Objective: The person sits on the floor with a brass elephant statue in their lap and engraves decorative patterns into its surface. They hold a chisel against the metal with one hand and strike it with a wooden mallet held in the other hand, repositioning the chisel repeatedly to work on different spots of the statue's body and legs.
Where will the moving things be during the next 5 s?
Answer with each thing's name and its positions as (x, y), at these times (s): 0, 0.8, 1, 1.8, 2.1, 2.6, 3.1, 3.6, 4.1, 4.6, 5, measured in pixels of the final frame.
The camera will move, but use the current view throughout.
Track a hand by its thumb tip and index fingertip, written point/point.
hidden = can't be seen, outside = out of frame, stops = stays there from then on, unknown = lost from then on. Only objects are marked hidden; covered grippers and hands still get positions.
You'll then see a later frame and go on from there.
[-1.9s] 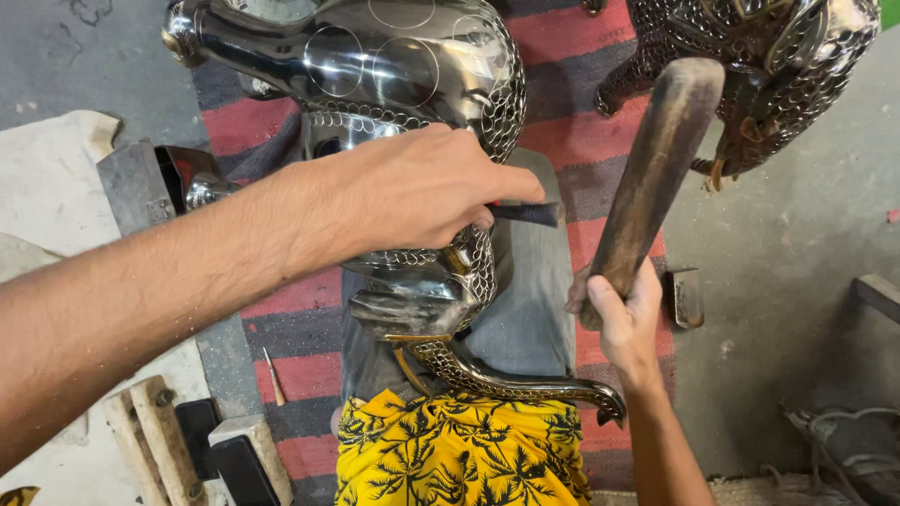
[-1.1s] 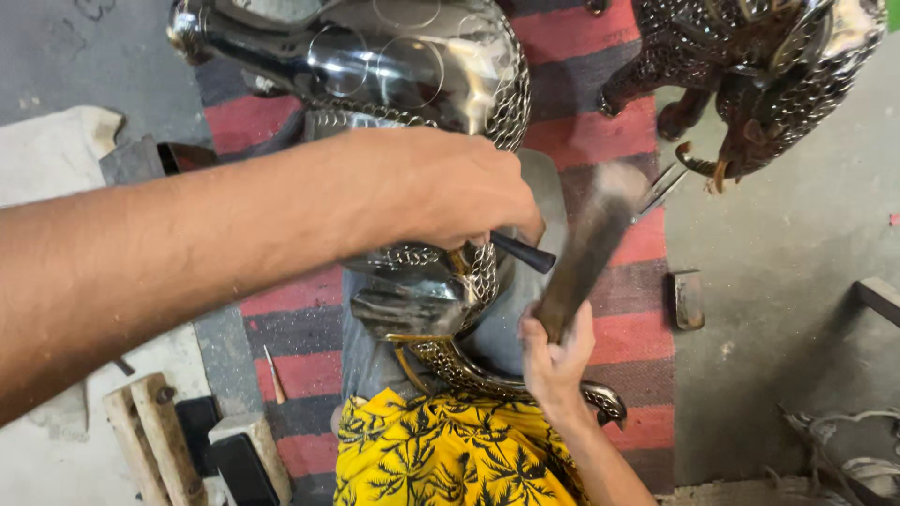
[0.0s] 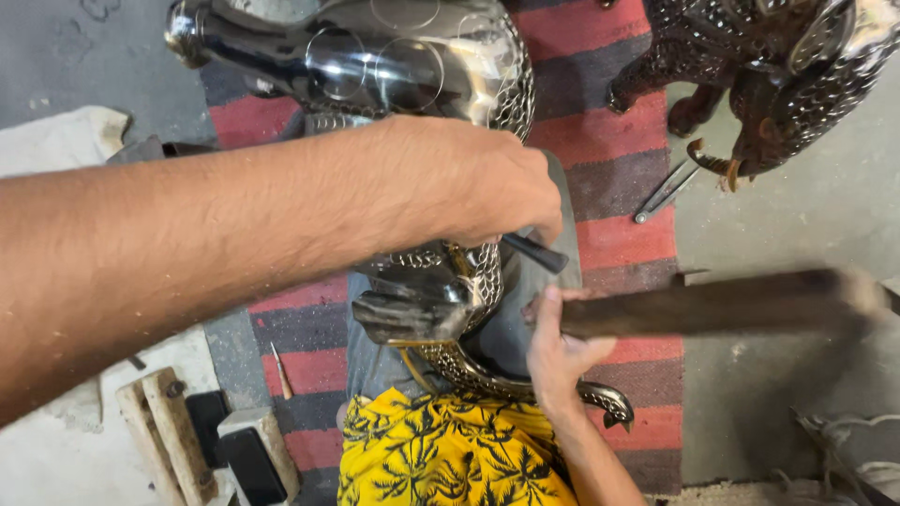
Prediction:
dark metal chisel: (526, 247) (528, 217) (513, 197) (482, 193) (467, 179) (490, 192) (470, 202) (476, 199) (483, 196) stops
wooden stick mallet: (710, 306) (609, 203) (734, 142) (512, 144) (617, 127) (800, 116) (468, 158) (452, 167) (605, 104) (569, 167) (762, 110)
left hand: (486, 237)/(544, 245) (474, 211)/(537, 200) (487, 208)/(528, 174) (469, 210)/(477, 171) (464, 205)/(469, 151) (469, 214)/(494, 168) (456, 220)/(448, 197) (448, 209)/(450, 187) (469, 218)/(483, 177) (474, 214)/(493, 170) (470, 218)/(496, 173)
right hand: (553, 284)/(562, 293) (574, 259)/(602, 255) (611, 225)/(645, 220) (648, 200)/(670, 154) (618, 225)/(659, 208) (646, 205)/(668, 204) (646, 185)/(657, 158) (633, 190)/(640, 152) (663, 185)/(708, 157) (611, 224)/(657, 218) (655, 205)/(702, 174)

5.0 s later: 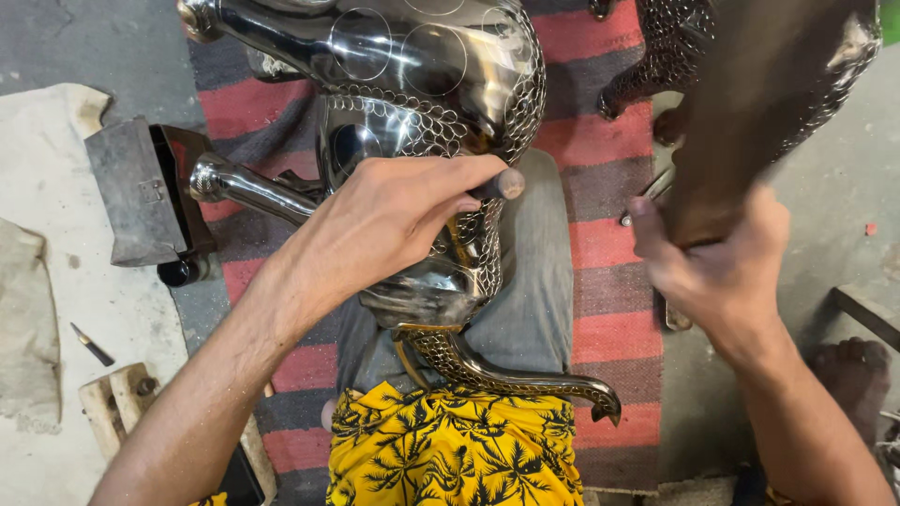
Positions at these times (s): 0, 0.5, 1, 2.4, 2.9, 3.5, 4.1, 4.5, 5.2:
dark metal chisel: (489, 188) (445, 133) (529, 213) (533, 274) (536, 253) (530, 159) (395, 146) (443, 108) (561, 175)
wooden stick mallet: (745, 119) (735, 185) (653, 246) (598, 310) (708, 317) (748, 378) hidden hidden (763, 233)
left hand: (470, 213)/(498, 168) (460, 165)/(467, 114) (498, 225)/(551, 199) (482, 240)/(513, 247) (484, 233)/(561, 249) (482, 179)/(541, 131) (403, 186)/(399, 126) (455, 154)/(452, 86) (520, 183)/(584, 152)
right hand: (644, 206)/(688, 179) (593, 283)/(615, 277) (546, 284)/(551, 291) (528, 292)/(560, 283) (571, 286)/(595, 296) (590, 371)/(609, 376) (712, 382)/(748, 376) (720, 373)/(767, 357) (648, 269)/(654, 286)

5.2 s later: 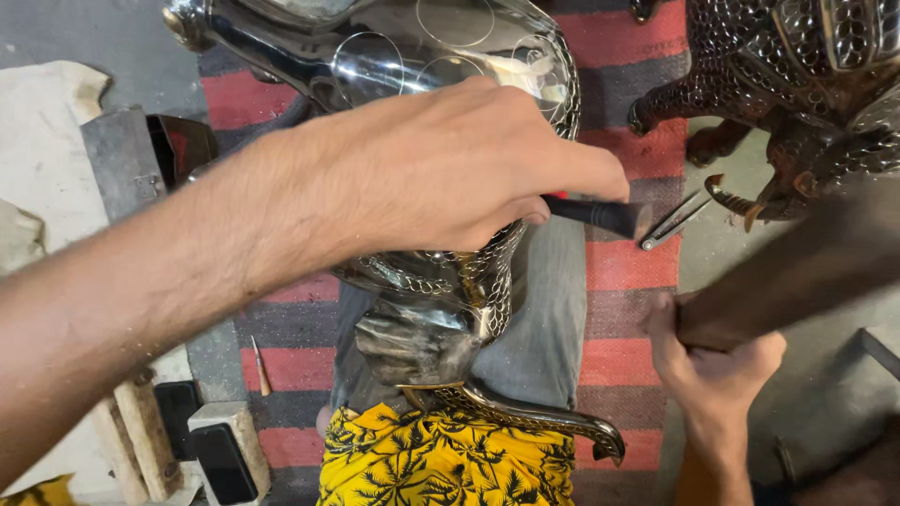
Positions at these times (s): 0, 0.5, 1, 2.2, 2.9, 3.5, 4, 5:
dark metal chisel: (584, 212) (578, 215) (542, 173) (538, 183) (454, 183) (457, 177) (467, 164) (568, 190)
wooden stick mallet: (795, 274) (800, 250) (593, 106) (655, 108) (850, 94) (433, 76) (508, 37) (671, 136)
left hand: (538, 215)/(612, 191) (504, 208)/(595, 193) (522, 196)/(554, 140) (520, 213)/(547, 151) (480, 193)/(462, 151) (481, 183)/(458, 150) (481, 176)/(472, 140) (535, 207)/(584, 164)
right hand: (665, 298)/(669, 317) (675, 250)/(702, 258) (711, 154)/(756, 128) (675, 172)/(714, 170) (711, 180)/(728, 189) (646, 123)/(662, 37) (689, 130)/(708, 91) (649, 207)/(690, 208)

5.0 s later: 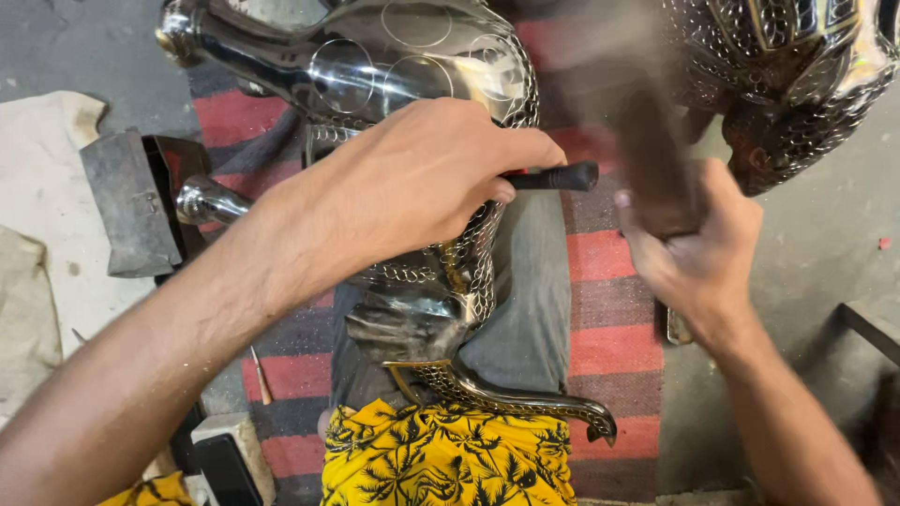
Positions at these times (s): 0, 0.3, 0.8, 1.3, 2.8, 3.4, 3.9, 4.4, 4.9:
dark metal chisel: (541, 180) (557, 169) (519, 121) (555, 216) (521, 139) (447, 165) (470, 164) (492, 163) (537, 179)
wooden stick mallet: (640, 126) (692, 168) (693, 188) (762, 268) (769, 83) (507, 69) (491, 130) (507, 108) (669, 133)
left hand: (512, 198)/(555, 154) (519, 197)/(566, 153) (502, 161)/(534, 72) (500, 209)/(578, 206) (494, 177)/(516, 113) (474, 176)/(445, 145) (477, 178)/(477, 154) (484, 178)/(488, 149) (505, 197)/(549, 148)
right hand: (626, 195)/(664, 194) (607, 246)/(629, 240) (584, 264)/(596, 271) (625, 257)/(634, 276) (714, 139)/(752, 121) (707, 134)/(718, 93) (680, 122)/(690, 90) (709, 115)/(726, 82) (692, 176)/(748, 169)

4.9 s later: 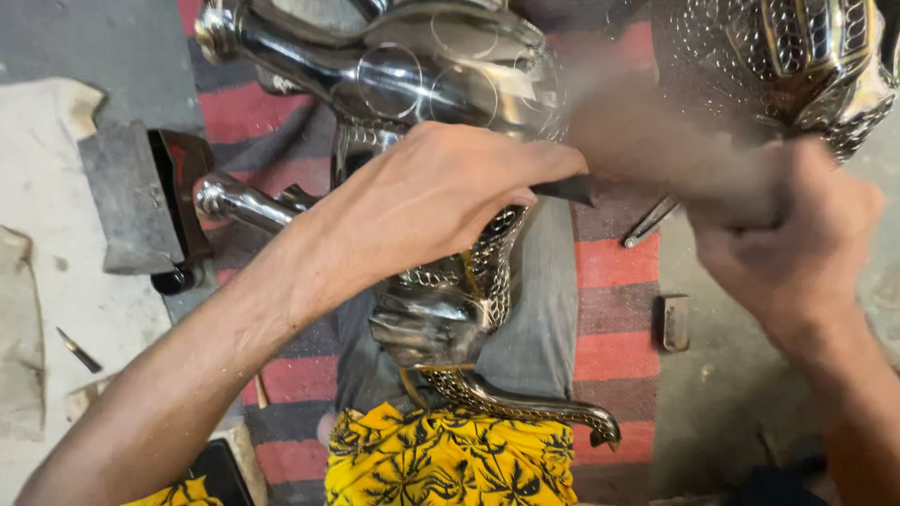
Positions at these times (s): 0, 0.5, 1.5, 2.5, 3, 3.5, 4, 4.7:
partly engraved brass elephant statue: (443, 155) (443, 155) (450, 171) (461, 91) (468, 184) (486, 194) stops
dark metal chisel: (557, 188) (577, 194) (260, 203) (258, 50) (285, 221) (337, 268) (371, 358) (558, 395)
wooden stick mallet: (675, 148) (698, 150) (611, 333) (651, 271) (646, 304) (656, 307) (658, 243) hidden
left hand: (523, 204)/(571, 159) (520, 201)/(593, 169) (297, 221)/(267, 190) (289, 58)/(237, 3) (308, 229)/(274, 197) (359, 283)/(331, 252) (389, 346)/(375, 324) (480, 410)/(514, 363)
right hand: (695, 189)/(750, 184) (660, 215)/(694, 220) (594, 399)/(607, 372) (604, 328)/(628, 321) (635, 359)/(654, 344) (652, 360)/(673, 338) (625, 268)/(665, 253) (565, 403)/(596, 320)

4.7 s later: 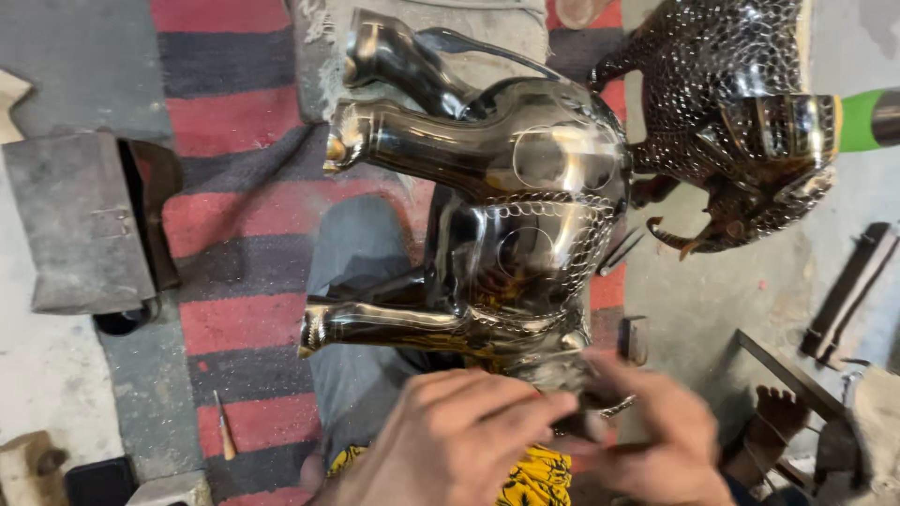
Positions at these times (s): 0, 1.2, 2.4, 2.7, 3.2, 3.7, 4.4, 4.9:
partly engraved brass elephant statue: (523, 242) (527, 259) (522, 258) (523, 258) (519, 255) (514, 240) (535, 231) (535, 231)
dark metal chisel: (579, 422) (619, 276) (612, 291) (613, 294) (609, 306) (517, 289) (391, 266) (502, 176)
left hand: (516, 445)/(557, 399) (424, 365)/(399, 322) (418, 373)/(395, 324) (417, 363)/(395, 320) (418, 356)/(396, 319) (486, 420)/(466, 378) (398, 280)/(392, 230) (512, 217)/(510, 148)
right hand: (569, 425)/(599, 347) (568, 265)/(592, 261) (564, 275)/(583, 276) (563, 285)/(581, 282) (564, 297)/(582, 296) (529, 360)/(535, 325) (590, 312)/(600, 281) (539, 290)/(568, 233)

